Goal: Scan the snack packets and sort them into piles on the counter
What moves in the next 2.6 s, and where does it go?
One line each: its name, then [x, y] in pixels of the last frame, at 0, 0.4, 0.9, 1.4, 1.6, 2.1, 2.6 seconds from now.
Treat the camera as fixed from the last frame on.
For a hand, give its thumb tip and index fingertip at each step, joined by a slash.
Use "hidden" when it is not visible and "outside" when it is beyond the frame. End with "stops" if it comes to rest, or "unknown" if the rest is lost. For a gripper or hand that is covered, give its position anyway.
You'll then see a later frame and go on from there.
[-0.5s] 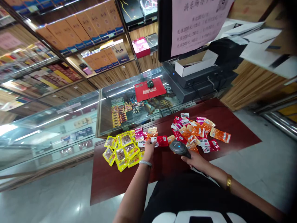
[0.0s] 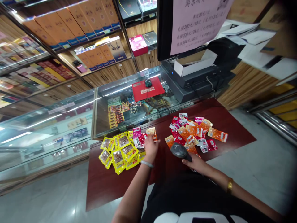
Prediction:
handheld barcode scanner: [180, 151] [185, 153] [173, 154] [181, 156] [186, 156] [185, 154] [177, 153]
orange snack packet: [169, 142] [172, 146] [161, 145] [140, 130] stops
red snack packet: hidden hidden hidden [178, 144] [177, 144] [171, 145] [160, 143]
left hand: [157, 140]/[153, 135] [169, 144]/[167, 142] [157, 144]/[157, 142] [154, 142]/[150, 139] [176, 147]/[172, 142] [166, 142]/[166, 143] [152, 143]/[155, 143]
right hand: [181, 160]/[179, 156] [185, 161]/[184, 156] [176, 164]/[174, 158] [182, 165]/[181, 159] [187, 166]/[185, 160] [187, 163]/[186, 159] [179, 163]/[178, 158]

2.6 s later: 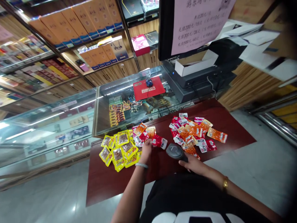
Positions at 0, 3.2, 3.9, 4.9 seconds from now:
handheld barcode scanner: [175, 152] [178, 144] [201, 155] [186, 142]
orange snack packet: hidden [195, 142] [195, 142] [173, 136]
right hand: [177, 161]/[176, 157] [180, 152]/[178, 150] [201, 162]/[198, 159] [189, 150]/[185, 147]

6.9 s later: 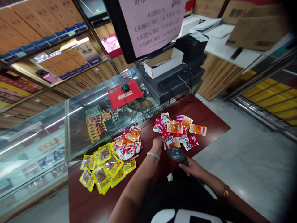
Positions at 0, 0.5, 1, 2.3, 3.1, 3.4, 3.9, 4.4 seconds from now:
handheld barcode scanner: [177, 155] [176, 150] [165, 150] [165, 149] [173, 143] [171, 141] [170, 139] [158, 141]
orange snack packet: [175, 144] [175, 144] [175, 144] [146, 146] hidden hidden hidden [151, 153]
red snack packet: hidden hidden hidden hidden [159, 124] [159, 125] [157, 130] [146, 140]
right hand: [177, 164]/[177, 159] [178, 158]/[176, 154] [167, 160]/[167, 155] [167, 158]/[167, 154] [174, 151]/[173, 147] [172, 149]/[172, 146] [171, 146]/[172, 145] [161, 148]/[162, 146]

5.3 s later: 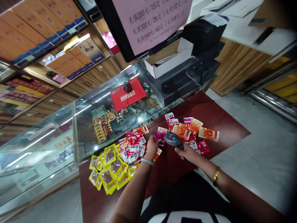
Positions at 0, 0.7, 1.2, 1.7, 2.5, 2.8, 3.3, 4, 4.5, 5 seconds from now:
handheld barcode scanner: [173, 140] [181, 147] [186, 148] [190, 152] [180, 153] [185, 151] [177, 147] [183, 144] [181, 142] [171, 153]
pink snack packet: [161, 135] [153, 141] [153, 141] [153, 141] [153, 141] [153, 141] hidden hidden hidden hidden
orange snack packet: [181, 132] [181, 132] [181, 132] [167, 136] [143, 142] [144, 141] [144, 141] [144, 141] [144, 141] hidden
red snack packet: hidden [173, 124] [173, 124] [173, 124] [173, 124] [173, 125] [164, 133] [149, 141] [149, 141] hidden
red snack packet: [169, 117] [169, 117] [169, 117] [169, 117] [169, 117] [169, 117] [169, 117] [171, 117] [163, 125] [149, 145]
left hand: [160, 141]/[157, 140] [173, 137]/[169, 131] [173, 133]/[171, 128] unknown
right hand: [174, 149]/[174, 146] [182, 156]/[181, 153] [186, 157]/[186, 155] [189, 161]/[191, 161] [181, 162]/[179, 155] [186, 159]/[185, 155] [178, 157]/[177, 153] [183, 151]/[182, 149] [180, 150]/[181, 148] [172, 163]/[172, 157]

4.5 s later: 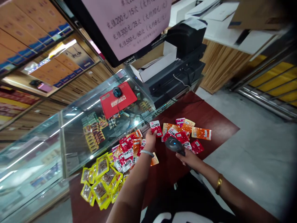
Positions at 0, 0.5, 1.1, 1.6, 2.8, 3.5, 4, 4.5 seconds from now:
handheld barcode scanner: [174, 145] [165, 157] [180, 158] [168, 160] [173, 157] [183, 160] [176, 159] [169, 163]
red snack packet: [155, 128] [141, 153] hidden hidden hidden hidden hidden hidden
red snack packet: hidden [169, 138] [169, 141] [152, 147] hidden hidden hidden hidden
red snack packet: hidden hidden hidden [171, 147] hidden [143, 164] hidden hidden
red snack packet: hidden hidden hidden hidden [180, 147] [180, 147] [168, 145] [146, 154]
left hand: [157, 129]/[156, 128] [136, 151]/[133, 148] [166, 137]/[166, 136] [148, 143]/[149, 145] unknown
right hand: [174, 154]/[175, 151] [166, 168]/[167, 162] [180, 168]/[179, 164] [170, 172]/[170, 164] [175, 168]/[174, 161] [184, 170]/[183, 165] [177, 169]/[176, 163] [171, 175]/[169, 166]

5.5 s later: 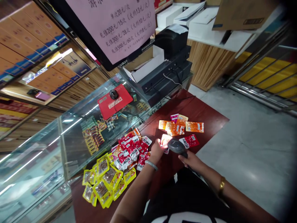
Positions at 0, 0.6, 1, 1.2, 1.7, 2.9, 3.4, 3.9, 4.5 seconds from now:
handheld barcode scanner: [176, 147] [174, 148] [178, 146] [175, 147] [166, 151] [166, 153] [180, 152] [193, 152] [178, 153]
orange snack packet: [175, 129] [175, 129] [175, 129] [165, 135] [146, 144] hidden [147, 148] [147, 148] hidden
orange snack packet: [165, 125] [165, 125] [165, 125] [165, 125] [165, 125] [152, 139] [146, 134] stops
red snack packet: [189, 142] [189, 142] [189, 142] [189, 142] [189, 142] [189, 142] [189, 142] [181, 140] [150, 143]
left hand: [167, 145]/[161, 143] [162, 135]/[160, 129] [171, 132]/[169, 127] [163, 131]/[163, 130] [145, 142]/[145, 140] [151, 136]/[152, 137] [184, 143]/[183, 135] [179, 146]/[174, 139] [152, 144]/[147, 139]
right hand: [177, 155]/[177, 153] [175, 156]/[174, 153] [179, 153]/[178, 152] [176, 154]/[176, 152] [167, 160]/[167, 155] [165, 162]/[166, 157] unknown

